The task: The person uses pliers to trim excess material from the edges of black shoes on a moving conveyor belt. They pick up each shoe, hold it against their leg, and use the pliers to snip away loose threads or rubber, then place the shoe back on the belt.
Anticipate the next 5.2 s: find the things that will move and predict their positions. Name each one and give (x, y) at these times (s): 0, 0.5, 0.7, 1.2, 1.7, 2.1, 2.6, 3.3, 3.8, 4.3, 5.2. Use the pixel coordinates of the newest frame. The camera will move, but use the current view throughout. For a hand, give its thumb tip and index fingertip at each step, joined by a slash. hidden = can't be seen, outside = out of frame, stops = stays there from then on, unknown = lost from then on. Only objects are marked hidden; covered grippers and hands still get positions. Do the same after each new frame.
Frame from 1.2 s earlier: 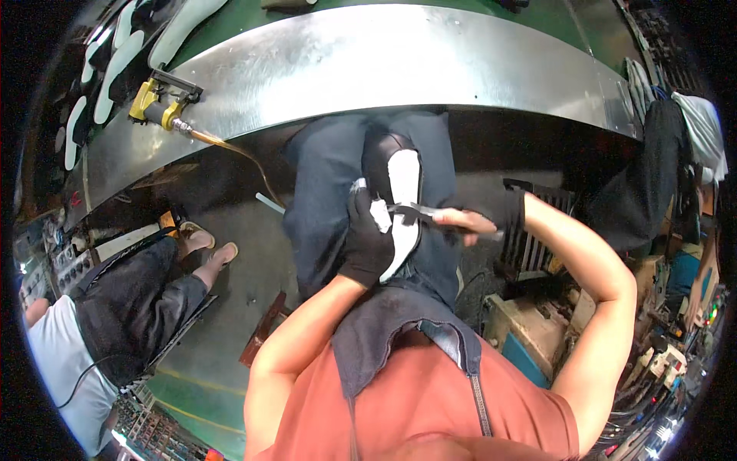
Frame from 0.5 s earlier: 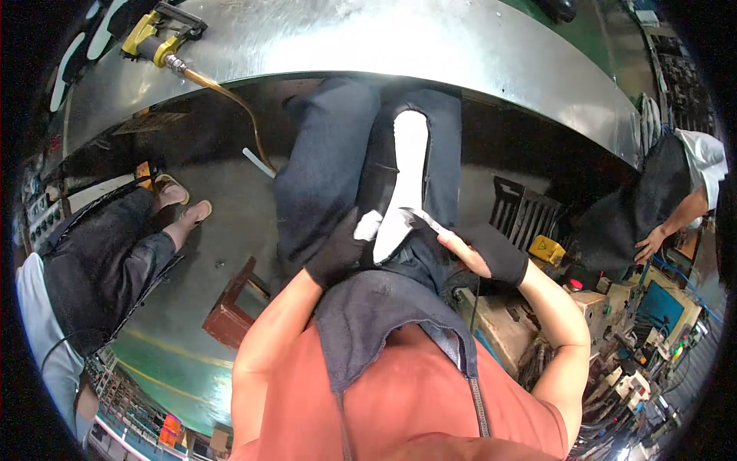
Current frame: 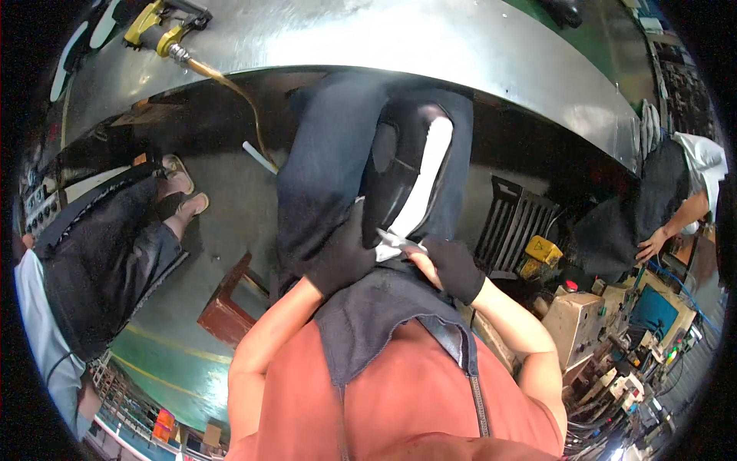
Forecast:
black ankle boot with white insole: (412, 179) (430, 165) (428, 172) (398, 157) (396, 160) (420, 160) (410, 163) (386, 169) (420, 185) (392, 208) (394, 158)
metal lasting pliers: (409, 245) (466, 246) (447, 229) (416, 203) (422, 207) (443, 185) (444, 188) (455, 180) (490, 111) (482, 257) (422, 171)
left hand: (385, 249)/(361, 200) (408, 190)/(396, 150) (387, 217)/(380, 182) (380, 201)/(381, 173) (372, 145)/(389, 141) (406, 154)/(412, 145) (409, 196)/(402, 146) (383, 192)/(382, 176) (390, 256)/(363, 202) (329, 216)/(309, 136) (391, 193)/(359, 147)
right hand: (416, 265)/(425, 262) (461, 266)/(456, 274) (451, 240)/(452, 245) (423, 218)/(443, 204) (425, 221)/(432, 219) (452, 199)/(457, 201) (447, 211)/(462, 209) (423, 200)/(432, 191) (470, 147)/(477, 144) (451, 274)/(453, 264) (431, 186)/(451, 186)

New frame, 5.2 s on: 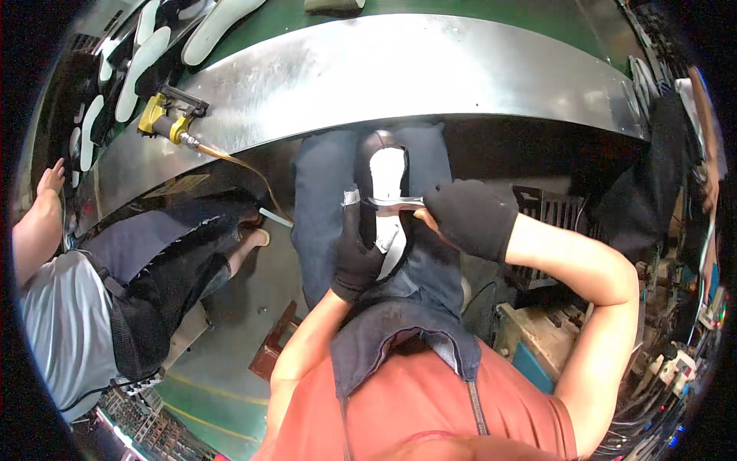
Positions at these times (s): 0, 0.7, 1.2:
metal lasting pliers: (410, 204) (394, 268) (402, 257)
left hand: (391, 230)/(355, 195) (406, 240)/(391, 194) (396, 266)/(388, 241)
right hand: (419, 217)/(441, 212) (408, 261)/(425, 242) (410, 269)/(421, 259)

